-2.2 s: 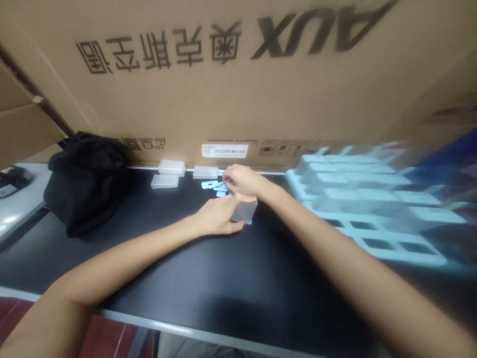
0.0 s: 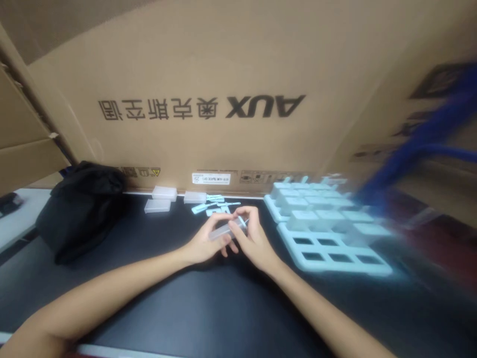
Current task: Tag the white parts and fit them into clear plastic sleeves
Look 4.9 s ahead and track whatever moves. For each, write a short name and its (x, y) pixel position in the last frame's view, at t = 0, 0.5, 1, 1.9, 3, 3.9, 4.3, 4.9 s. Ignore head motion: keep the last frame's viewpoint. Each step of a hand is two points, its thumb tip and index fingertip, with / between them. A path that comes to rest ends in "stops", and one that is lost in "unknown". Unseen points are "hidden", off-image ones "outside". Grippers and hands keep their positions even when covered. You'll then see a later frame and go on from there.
clear plastic sleeve: (224, 231) (334, 220) (337, 230) (329, 232) (336, 235) stops
clear plastic sleeve: (195, 198) (195, 198) (195, 198) (195, 198) (214, 199) (235, 227) (230, 230) (232, 219)
light blue slotted lid: (241, 223) (340, 215) hidden hidden (340, 226) stops
light blue slotted lid: hidden hidden hidden hidden (230, 222) (232, 241) (225, 233) (216, 222)
left hand: (230, 236)/(232, 219) (245, 305)/(255, 273) (257, 320)/(263, 305) (158, 202)/(153, 192) (216, 212)/(211, 196) (231, 247)/(227, 234) (231, 246)/(227, 234) (225, 230)/(218, 222)
right hand: (230, 222)/(236, 216) (326, 214)/(328, 213) (330, 230)/(329, 212) (321, 227)/(328, 207) (234, 227)/(235, 230) (241, 228)/(230, 212) (236, 237)/(229, 227) (239, 231)/(235, 207)

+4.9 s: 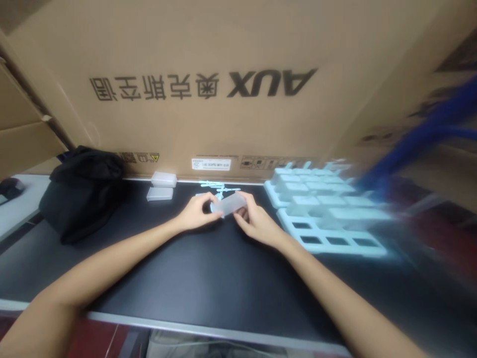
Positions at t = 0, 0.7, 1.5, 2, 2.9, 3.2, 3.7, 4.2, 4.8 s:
clear plastic sleeve: (231, 204) (219, 209) (220, 210) (222, 210) (291, 219) (315, 225) (306, 223) (307, 222) (309, 220)
light blue slotted lid: (215, 208) (220, 202) (221, 202) (222, 203) (306, 210) (325, 216) (310, 213) stops
light blue plastic stick: (233, 190) (226, 190) (225, 183) (226, 186) hidden hidden hidden hidden hidden
left hand: (223, 214)/(217, 207) (225, 217)/(222, 203) (227, 219)/(221, 201) (227, 221)/(221, 203) (226, 221)/(229, 219) (215, 210)/(213, 204) (213, 210)/(216, 209) (211, 210)/(212, 203) (205, 205)/(208, 202)
right hand: (237, 216)/(234, 192) (232, 194)/(228, 183) (227, 192)/(227, 191) (227, 192)/(226, 191) (288, 209)/(296, 196) (310, 212)/(321, 210) (301, 210)/(318, 198) (300, 209)/(311, 191) (220, 208)/(219, 192)

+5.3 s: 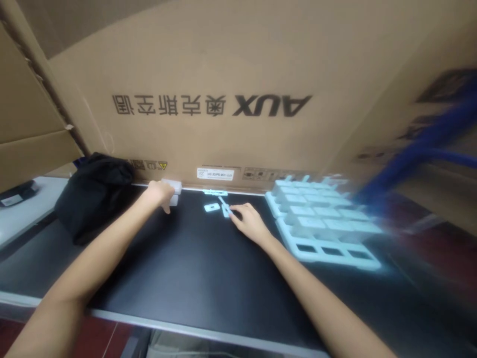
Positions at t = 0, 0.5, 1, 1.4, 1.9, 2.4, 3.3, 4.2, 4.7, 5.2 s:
clear plastic sleeve: (171, 200) (195, 208) (216, 202) (213, 209) (217, 212) (222, 229) (228, 221) (226, 221) (227, 221) (223, 218)
light blue slotted lid: (227, 212) (224, 213) (237, 203) (227, 209) (231, 214) (225, 223) (228, 211) (227, 213) (232, 214) (224, 210)
light blue plastic stick: (222, 202) (222, 202) (222, 202) (222, 202) (222, 202) (237, 197) (252, 193) (233, 212) (237, 208) (228, 204)
left hand: (175, 212)/(171, 201) (190, 218)/(193, 203) (215, 212)/(220, 192) (217, 214)/(205, 201) (226, 223)/(217, 213) (234, 231)/(227, 224) (229, 223)/(233, 214) (229, 225)/(230, 216) (230, 227)/(229, 221) (229, 223)/(225, 219)
right hand: (231, 213)/(228, 210) (225, 218)/(229, 216) (240, 207)/(239, 200) (229, 210)/(232, 211) (231, 211)/(226, 220) (244, 195)/(239, 190) (252, 195)/(250, 199) (239, 213)/(242, 220) (229, 213)/(235, 187) (219, 219)/(222, 203)

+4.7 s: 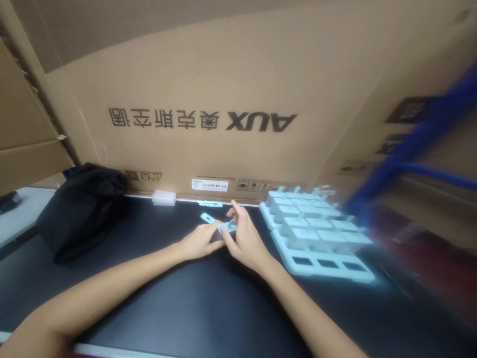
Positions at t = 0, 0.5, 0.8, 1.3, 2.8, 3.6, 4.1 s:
clear plastic sleeve: (223, 234) (218, 230) (220, 230) (381, 251) (372, 264) (364, 263) (364, 263)
clear plastic sleeve: (164, 196) (164, 196) (164, 196) (164, 196) (164, 196) (171, 197) (221, 210)
light blue slotted lid: (227, 227) (219, 222) (221, 222) (395, 240) (388, 257) (373, 256) (373, 256)
light blue slotted lid: (208, 218) (208, 218) (208, 218) (208, 218) (218, 220) (212, 222) hidden
light blue plastic stick: (233, 221) (223, 216) (224, 215) (425, 235) hidden (382, 250) (382, 250)
left hand: (225, 240)/(224, 234) (225, 236)/(220, 232) (223, 242)/(221, 233) (226, 244)/(225, 242) (213, 221)/(214, 211) (173, 203)/(169, 196) (222, 216)/(220, 211)
right hand: (224, 226)/(230, 199) (214, 232)/(218, 215) (219, 230)/(221, 212) (366, 242)/(395, 225) (362, 248)/(430, 232) (216, 227)/(213, 219) (220, 226)/(213, 220)

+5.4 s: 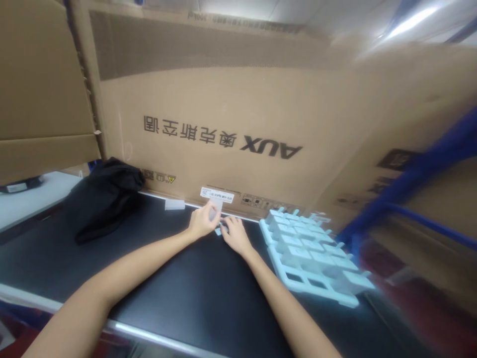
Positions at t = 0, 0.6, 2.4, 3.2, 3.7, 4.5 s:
clear plastic sleeve: (215, 207) (212, 198) (223, 227) stops
light blue slotted lid: hidden (231, 226) hidden (224, 220) stops
left hand: (218, 213)/(215, 211) (218, 209)/(203, 191) (226, 234)/(232, 221) (221, 216)/(226, 216) stops

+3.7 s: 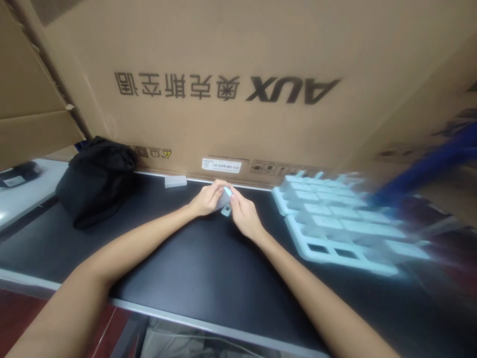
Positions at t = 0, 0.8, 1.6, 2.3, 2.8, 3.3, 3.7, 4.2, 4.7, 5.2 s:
clear plastic sleeve: (222, 199) (222, 200) (222, 200) (222, 204) (222, 198) (217, 199) (204, 189) (207, 193) (217, 204) (216, 208)
light blue slotted lid: (227, 192) (227, 191) (231, 202) (234, 204) (230, 197) (225, 197) (208, 178) (210, 183) (219, 197) (219, 202)
left hand: (222, 189)/(229, 187) (222, 191)/(229, 185) (232, 211)/(228, 199) (233, 214)/(236, 202) (235, 221)/(231, 184) (231, 206)/(224, 196) (209, 176)/(212, 184) (212, 184)/(213, 191) (223, 194)/(222, 202) (224, 213)/(227, 207)
right hand: (231, 196)/(224, 186) (231, 198)/(224, 185) (231, 210)/(229, 206) (236, 210)/(238, 208) (232, 196)/(235, 213) (227, 197)/(225, 214) (238, 200)/(238, 205) (239, 202)/(236, 203) (242, 204)/(241, 205) (226, 199)/(228, 202)

